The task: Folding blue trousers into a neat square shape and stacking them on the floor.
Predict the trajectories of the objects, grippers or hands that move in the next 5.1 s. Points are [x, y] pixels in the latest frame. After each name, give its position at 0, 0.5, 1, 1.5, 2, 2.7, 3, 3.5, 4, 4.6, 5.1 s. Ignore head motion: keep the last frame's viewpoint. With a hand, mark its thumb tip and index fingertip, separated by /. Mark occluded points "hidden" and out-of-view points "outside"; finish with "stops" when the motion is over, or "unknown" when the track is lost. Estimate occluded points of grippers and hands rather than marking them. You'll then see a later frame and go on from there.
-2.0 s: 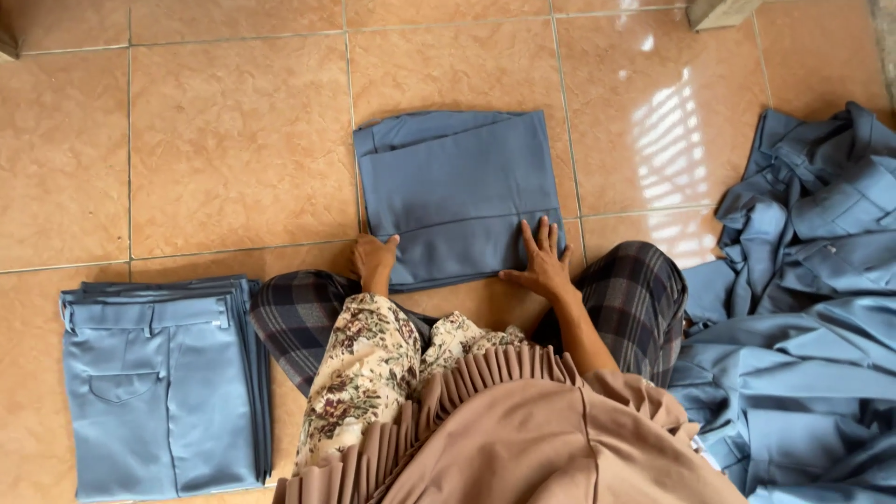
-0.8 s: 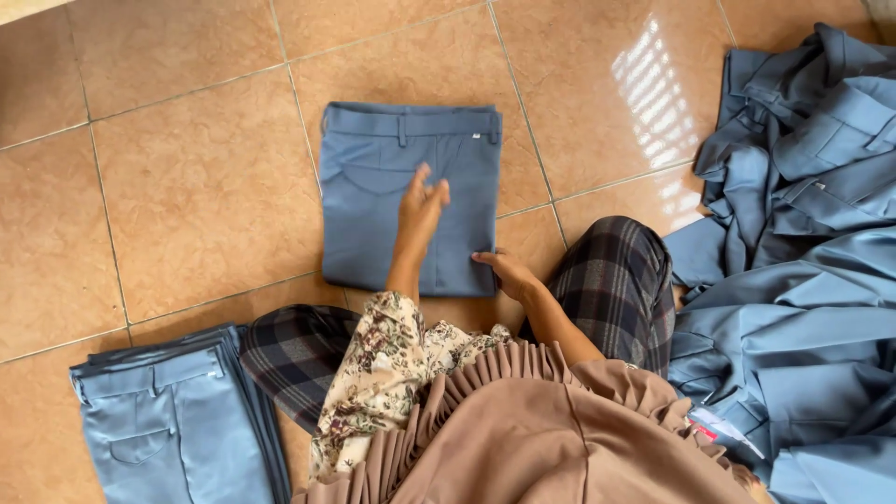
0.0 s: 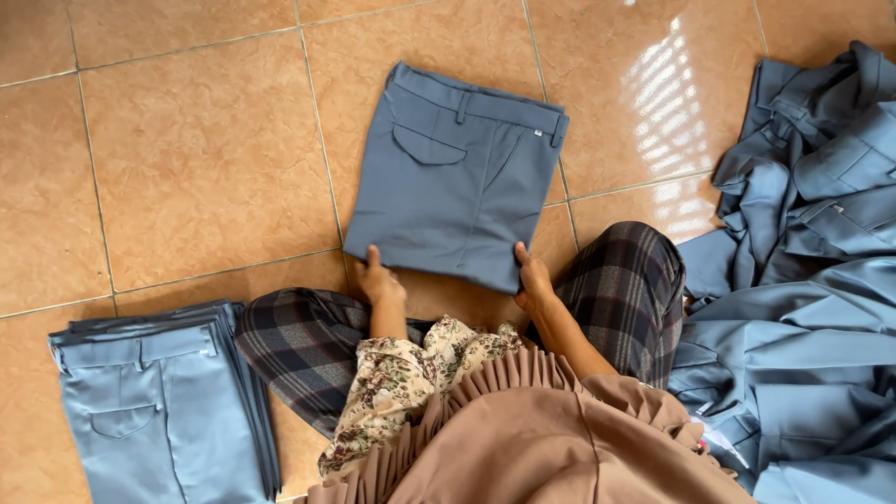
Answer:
blue trousers: [456, 182] [450, 181] [454, 181] [449, 186] [443, 200] [368, 209] [160, 356] [209, 428] [184, 447] [172, 453] [172, 453]
left hand: [367, 245]/[355, 257] [414, 258]/[406, 264] [423, 262]/[415, 271] [450, 263]/[438, 271] [434, 273]/[425, 282] [277, 307]/[281, 299] outside/[117, 502] outside outside [233, 306]/[194, 306] [408, 215]/[381, 197]
right hand: [521, 240]/[521, 250] [546, 154]/[555, 155] [553, 128]/[562, 133] [534, 139]/[548, 149] [522, 162]/[542, 156] [413, 124]/[421, 79] [178, 245]/[156, 184] [228, 363]/[226, 314] [195, 389]/[161, 369] [279, 280]/[269, 244] [443, 213]/[453, 179]

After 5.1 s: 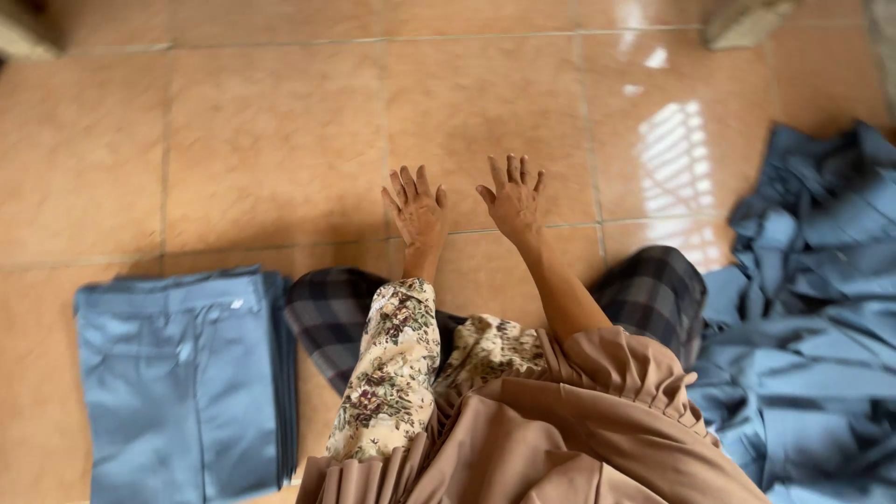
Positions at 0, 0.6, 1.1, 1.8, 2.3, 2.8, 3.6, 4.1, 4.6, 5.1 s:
blue trousers: hidden [749, 384] [749, 384] [832, 347] [837, 302] [817, 306] [743, 261] [713, 244] [656, 182] [658, 205]
left hand: [442, 189]/[419, 168] [681, 251]/[690, 220] [734, 368]/[736, 315] [810, 210]/[821, 194] [680, 206]/[634, 184] [612, 182]/[623, 144] [554, 205]/[532, 165] [550, 187]/[541, 189] [423, 110]/[435, 117] [483, 164]/[460, 188]
right hand: [477, 190]/[492, 158] [700, 249]/[733, 237] [813, 367]/[869, 369] outside/[886, 292] [812, 213]/[832, 184] [791, 256]/[821, 224] [683, 183]/[712, 157] [674, 154]/[685, 156] [539, 76]/[542, 54] [496, 246]/[499, 209]

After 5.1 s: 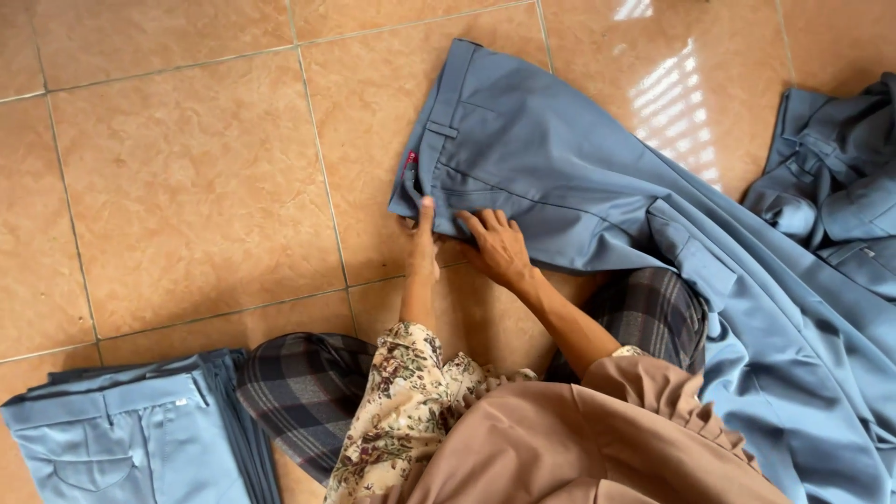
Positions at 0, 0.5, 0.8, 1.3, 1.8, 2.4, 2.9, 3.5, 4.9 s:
blue trousers: [616, 189] [565, 169] [485, 175] [430, 184] [423, 179] [311, 225] [296, 233] [309, 222] [325, 216]
left hand: [431, 174]/[418, 197] [353, 174]/[343, 184] [233, 220]/[234, 210] [281, 275]/[241, 241] [335, 218]/[337, 234] [198, 278]/[160, 298] [344, 173]/[352, 154] [308, 151]/[305, 146] [414, 280]/[411, 274]
right hand: [462, 249]/[460, 213] [492, 228]/[483, 206] [462, 244]/[431, 215] [426, 233]/[407, 216] [438, 239]/[415, 218] [472, 264]/[447, 250] [566, 203]/[570, 177] [584, 132]/[604, 104] [580, 190]/[592, 186]

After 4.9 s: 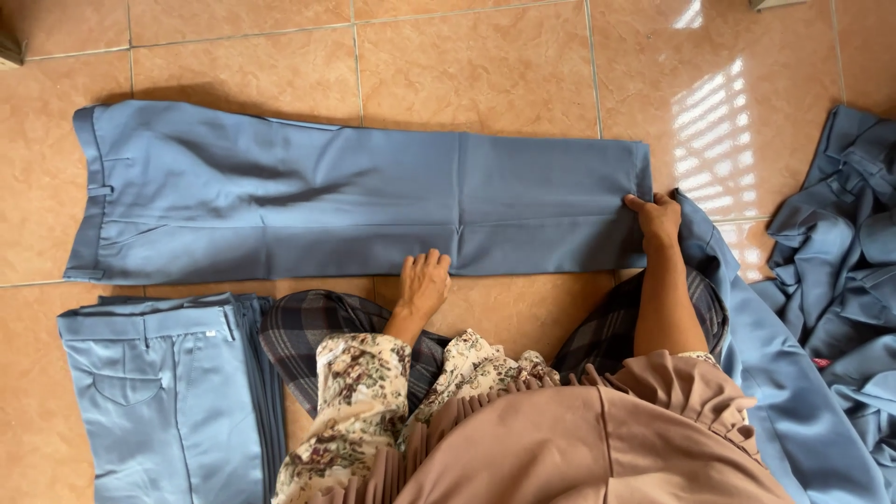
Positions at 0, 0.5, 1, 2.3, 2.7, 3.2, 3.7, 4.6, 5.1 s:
blue trousers: [364, 203] [379, 200] [470, 208] [383, 212] [380, 214] [377, 209] [383, 209] [493, 216] [510, 221]
left hand: [445, 274]/[442, 267] [467, 279]/[462, 228] [528, 288]/[547, 254] [396, 219]/[382, 180] [480, 229]/[481, 199] [453, 203]/[429, 176] [398, 203]/[373, 182] [543, 254]/[522, 231] [428, 202]/[458, 208]
right hand: [629, 198]/[642, 195] [669, 198]/[676, 185] [785, 170]/[767, 153] [571, 220]/[579, 204] [487, 225]/[490, 198] [526, 203]/[544, 175] [576, 179]/[585, 164] [672, 196]/[675, 163] [474, 241]/[476, 209]

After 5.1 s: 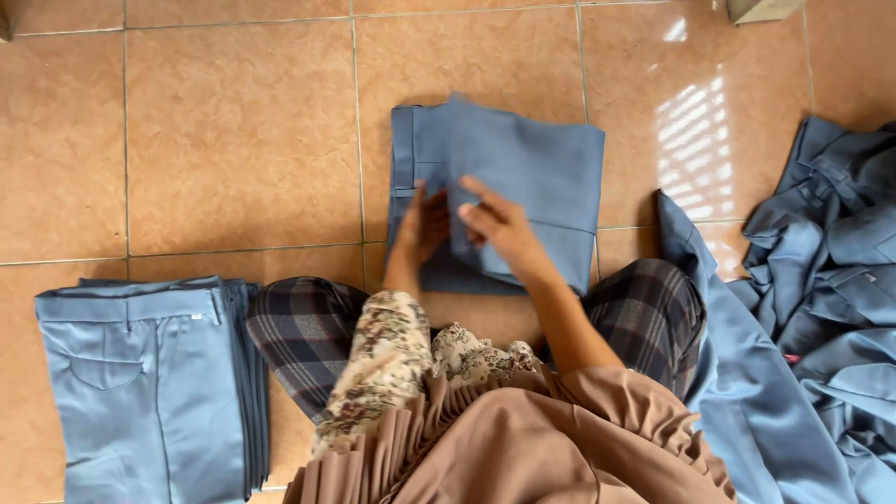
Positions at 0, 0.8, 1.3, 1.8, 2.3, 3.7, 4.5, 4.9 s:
blue trousers: [497, 199] [478, 197] [474, 191] [467, 191] [467, 191] [414, 282] [476, 211] [474, 201]
left hand: [418, 181]/[446, 191] [449, 209]/[436, 179] [438, 207]/[423, 184] [434, 205]/[421, 181] [426, 211]/[413, 188] [430, 269]/[370, 252] [376, 254]/[380, 250] [388, 262]/[376, 252]
right hand: [463, 210]/[465, 182] [481, 214]/[486, 189] [536, 187]/[559, 164] [536, 144]/[550, 124] [502, 220]/[516, 192] [514, 299]/[506, 282] [549, 267]/[558, 257] [547, 300]/[554, 288]

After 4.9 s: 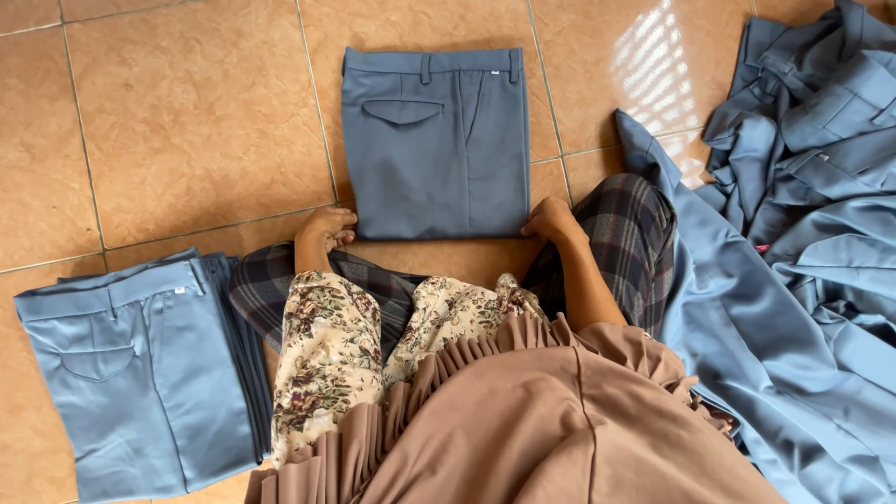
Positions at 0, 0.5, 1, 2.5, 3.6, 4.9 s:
blue trousers: [435, 144] [437, 144] [432, 139] [432, 149] [415, 192] [149, 461]
left hand: [357, 219]/[345, 213] [364, 215]/[357, 212] [346, 212]/[344, 212] [434, 206]/[431, 209] [403, 254]/[389, 246] outside
right hand: [522, 237]/[528, 224] [526, 237]/[532, 224] [527, 235]/[530, 224] [500, 135]/[524, 135] [501, 143]/[508, 135] [202, 369]/[206, 313]

